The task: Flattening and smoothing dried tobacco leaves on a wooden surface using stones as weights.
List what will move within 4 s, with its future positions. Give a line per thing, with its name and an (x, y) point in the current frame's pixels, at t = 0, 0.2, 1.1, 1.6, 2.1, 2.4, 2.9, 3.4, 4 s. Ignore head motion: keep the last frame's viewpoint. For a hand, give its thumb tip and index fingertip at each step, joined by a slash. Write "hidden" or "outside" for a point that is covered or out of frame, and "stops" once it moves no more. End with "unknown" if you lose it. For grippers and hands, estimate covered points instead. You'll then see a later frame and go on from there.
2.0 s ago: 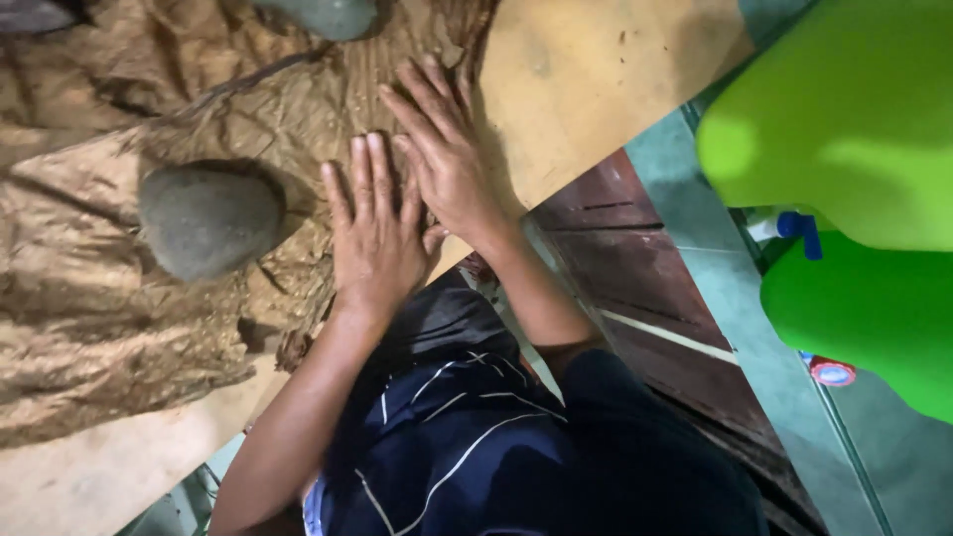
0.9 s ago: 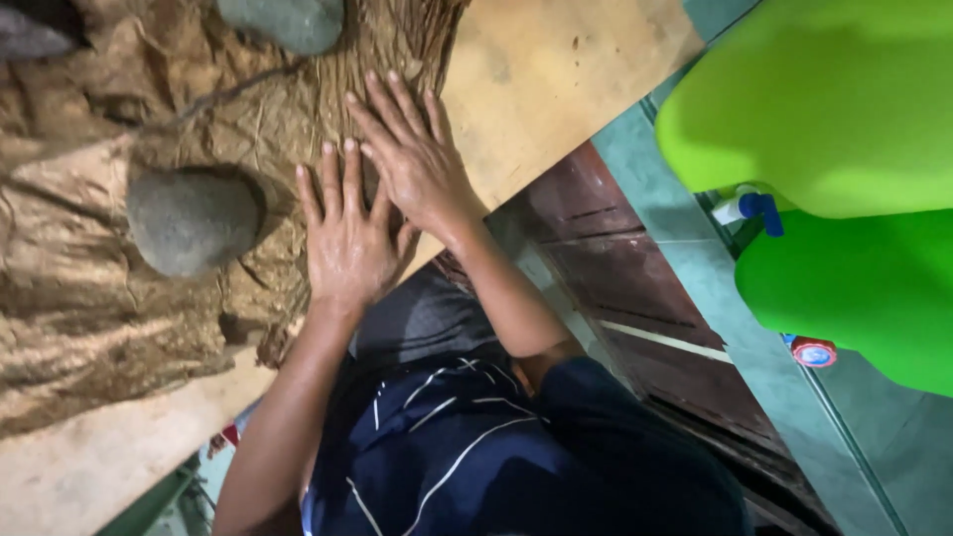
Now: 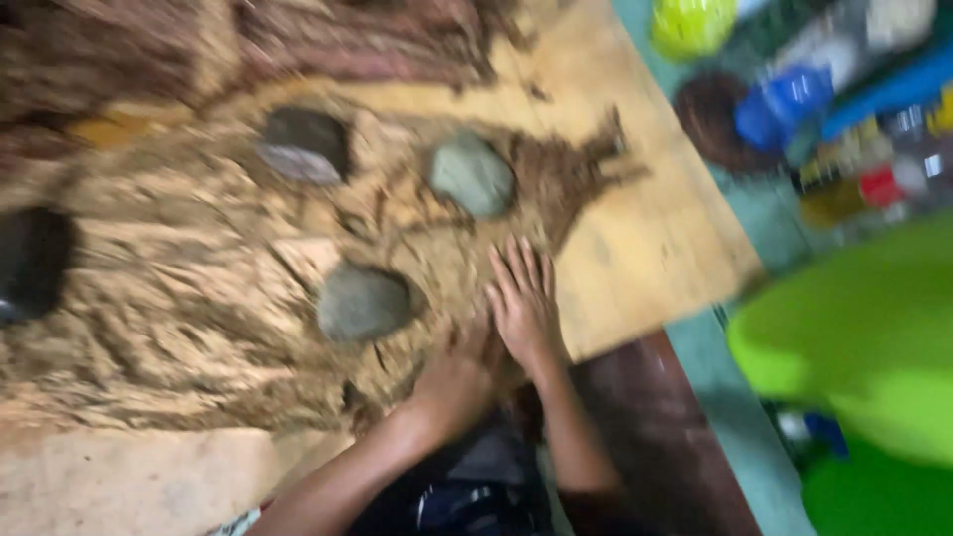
large dried tobacco leaf: (276, 54) (276, 54) (276, 54) (259, 33) (261, 35) (327, 167) (317, 182) (191, 311) (301, 282)
left hand: (515, 394)/(510, 356) (417, 310)/(458, 302) (254, 28)/outside (349, 87)/(344, 56) (340, 90)/(342, 83) (445, 236)/(452, 231) (342, 269)/(308, 234) (155, 292)/(60, 298) (333, 319)/(308, 309)
right hand: (488, 287)/(491, 251) (487, 289)/(492, 252) (480, 287)/(485, 250) (481, 285)/(486, 251) (485, 287)/(489, 250) (497, 297)/(523, 256) (509, 328)/(491, 295) (481, 351)/(487, 317) (372, 320)/(367, 301)

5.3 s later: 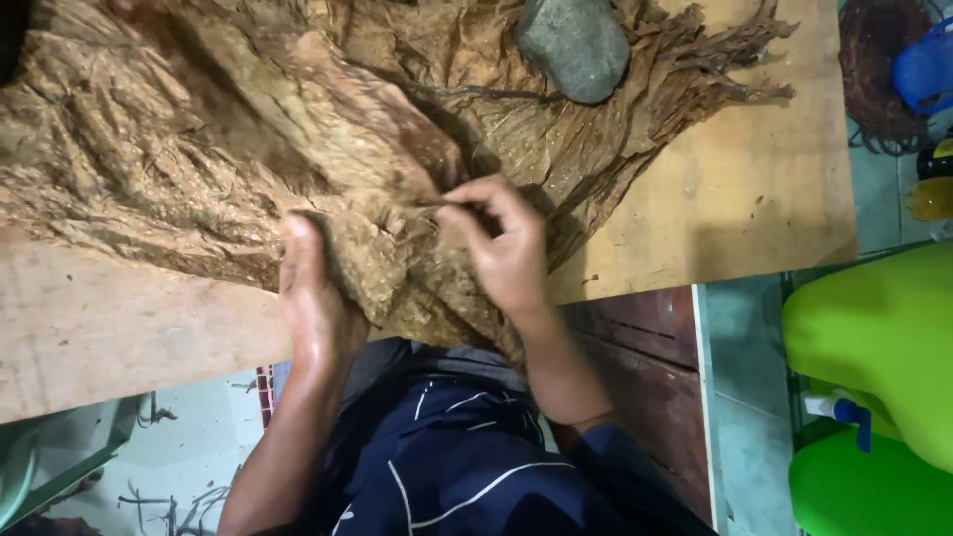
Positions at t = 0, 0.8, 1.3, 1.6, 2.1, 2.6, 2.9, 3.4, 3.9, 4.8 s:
large dried tobacco leaf: (357, 179) (327, 193) (416, 197) (486, 214) (505, 229) (507, 214) (486, 255) (498, 141) (482, 145) (444, 123)
left hand: (299, 209)/(315, 197) (354, 267)/(320, 235) (415, 239)/(360, 201) (370, 243)/(355, 230) (338, 277)/(320, 254) (452, 270)/(486, 231) (437, 211)/(435, 155) (309, 121)/(320, 158) (405, 135)/(246, 0) outside
right hand: (437, 216)/(447, 196) (418, 288)/(441, 172) (528, 244)/(527, 198) (625, 122)/(616, 127) (675, 39)/(667, 43) (562, 197)/(550, 159) (523, 164)/(517, 159) outside (542, 31)/(528, 14) outside

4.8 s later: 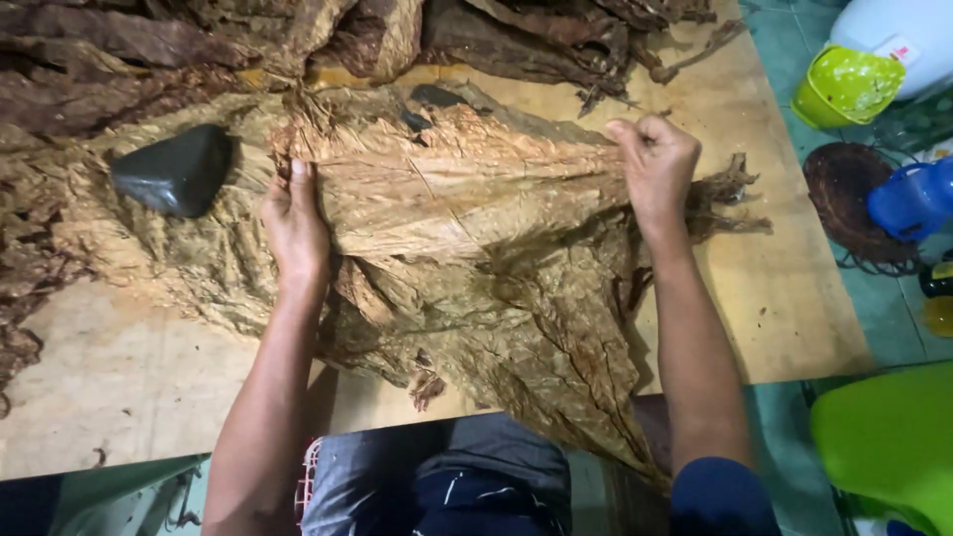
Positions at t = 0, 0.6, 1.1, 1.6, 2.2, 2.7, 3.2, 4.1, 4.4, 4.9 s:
large dried tobacco leaf: (476, 246) (474, 263) (527, 173) (388, 206) (459, 234) (512, 247) (533, 228) (511, 247) (502, 232) (481, 229)
left hand: (301, 168)/(313, 168) (380, 262)/(382, 228) unknown
right hand: (605, 119)/(621, 153) (605, 335)/(606, 307) (880, 120)/(906, 67) (496, 95)/(511, 109) (558, 290)/(549, 256) (569, 285)/(564, 276) (586, 322)/(581, 308) (639, 204)/(638, 195) (637, 172)/(661, 136) (488, 282)/(501, 225)

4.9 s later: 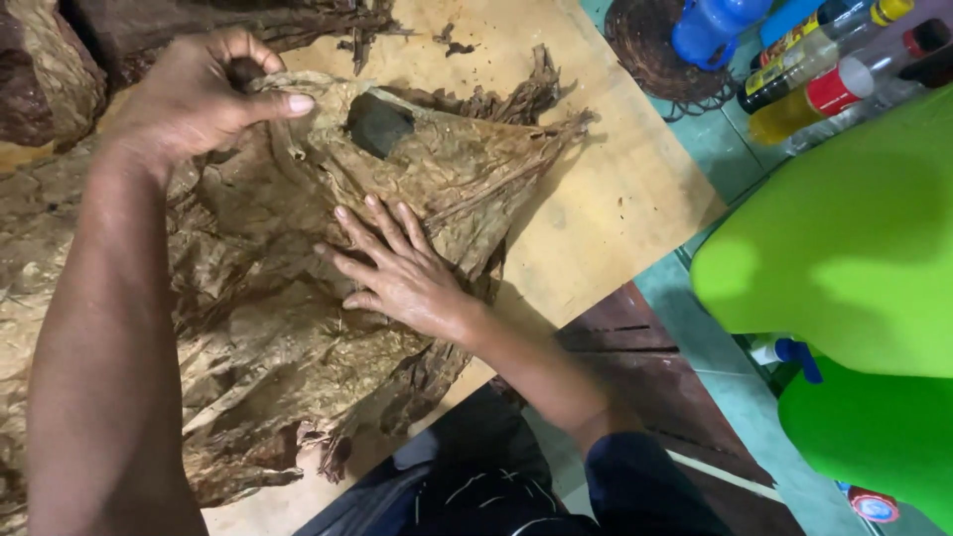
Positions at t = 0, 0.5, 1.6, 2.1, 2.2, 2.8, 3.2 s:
large dried tobacco leaf: (290, 268) (275, 259) (314, 248) (333, 265) (335, 267) (349, 221) (276, 179)
left hand: (307, 112)/(280, 84) (270, 44)/(259, 40) (251, 64)/(227, 71) (440, 113)/(409, 96) (440, 101)/(414, 101) (313, 23)/(288, 42) (185, 46)/(173, 48)
right hand: (343, 307)/(319, 244) (347, 304)/(320, 248) (479, 149)/(496, 137) (450, 188)/(503, 122) (446, 192)/(503, 124) (470, 247)/(474, 228) (413, 285)/(432, 239)

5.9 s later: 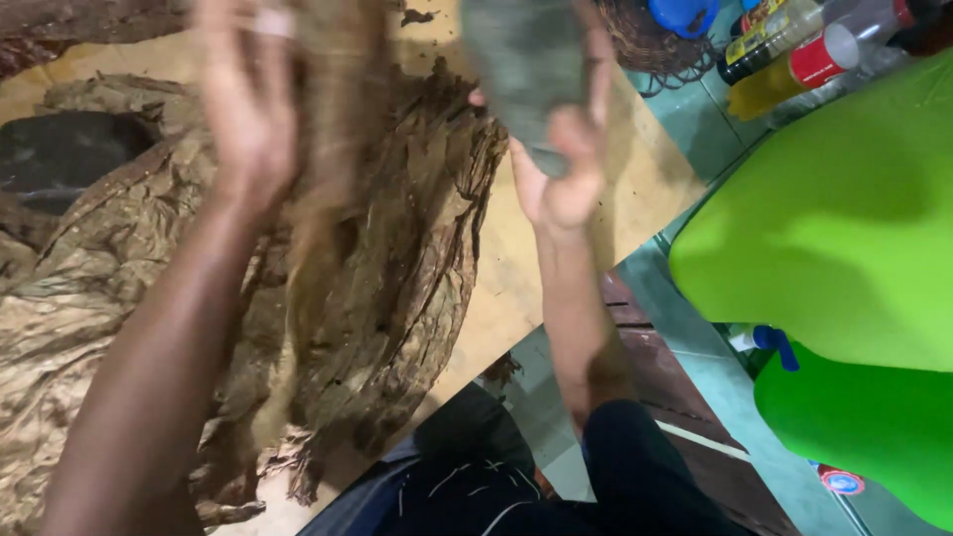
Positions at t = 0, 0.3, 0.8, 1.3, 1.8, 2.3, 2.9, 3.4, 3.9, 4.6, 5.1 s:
large dried tobacco leaf: (276, 261) (305, 249) (296, 247) (323, 248) (311, 252) (305, 251) (261, 299) (217, 315) (202, 385) (166, 373) (128, 376)
greenish-gray stone: (529, 71) (543, 79) (397, 91) (438, 161) (433, 120) (383, 142) (358, 120) (363, 140) stops
left hand: (265, 32)/(231, 2) (382, 73)/(376, 69) (344, 41)/(335, 7) (379, 81)/(385, 64) (388, 70)/(378, 63) (344, 41)/(350, 29) (301, 150)/(293, 170) (374, 289)/(391, 273) (355, 409)/(365, 391) (76, 291)/(63, 289) (23, 293)/(11, 220)
right hand: (550, 120)/(554, 28) (610, 119)/(523, 37) (438, 118)/(434, 45) (450, 189)/(464, 129) (459, 148)/(468, 86) (361, 201)/(382, 115) (336, 174)/(352, 85) (407, 211)/(378, 169) (439, 309)/(425, 314) (397, 346)/(370, 356) (338, 394)/(318, 391)

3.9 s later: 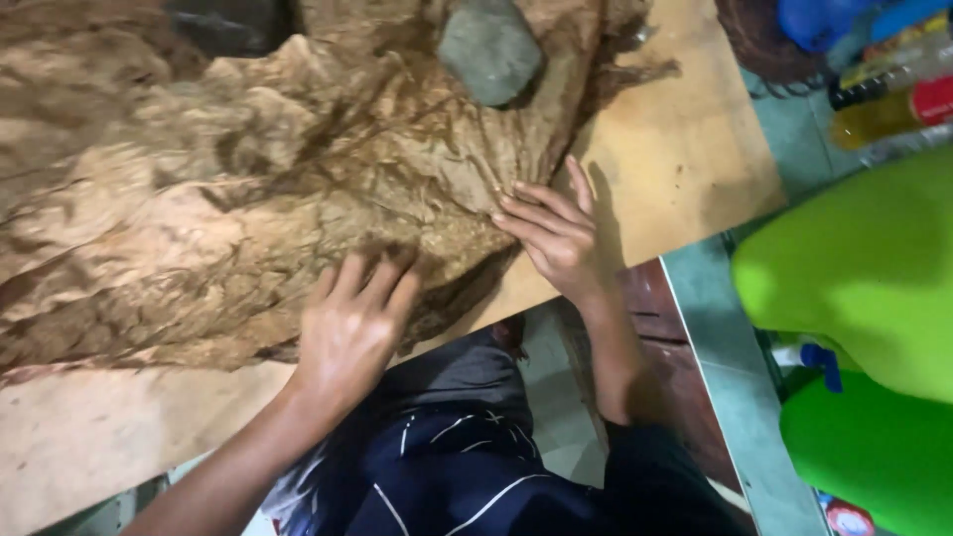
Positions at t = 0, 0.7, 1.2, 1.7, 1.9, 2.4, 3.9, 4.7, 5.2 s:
large dried tobacco leaf: (290, 216) (258, 203) (235, 184) (231, 149) (252, 135) (282, 125) (293, 155) (297, 137) (297, 138)
left hand: (411, 286)/(422, 274) (207, 103)/(192, 104) (180, 75)/(184, 12) outside outside outside outside outside outside
right hand: (506, 225)/(492, 226) (454, 255)/(432, 249) (394, 275)/(383, 260) (423, 269)/(346, 271) (410, 287)/(325, 282) (401, 291)/(328, 285) (375, 171)/(343, 136) outside outside

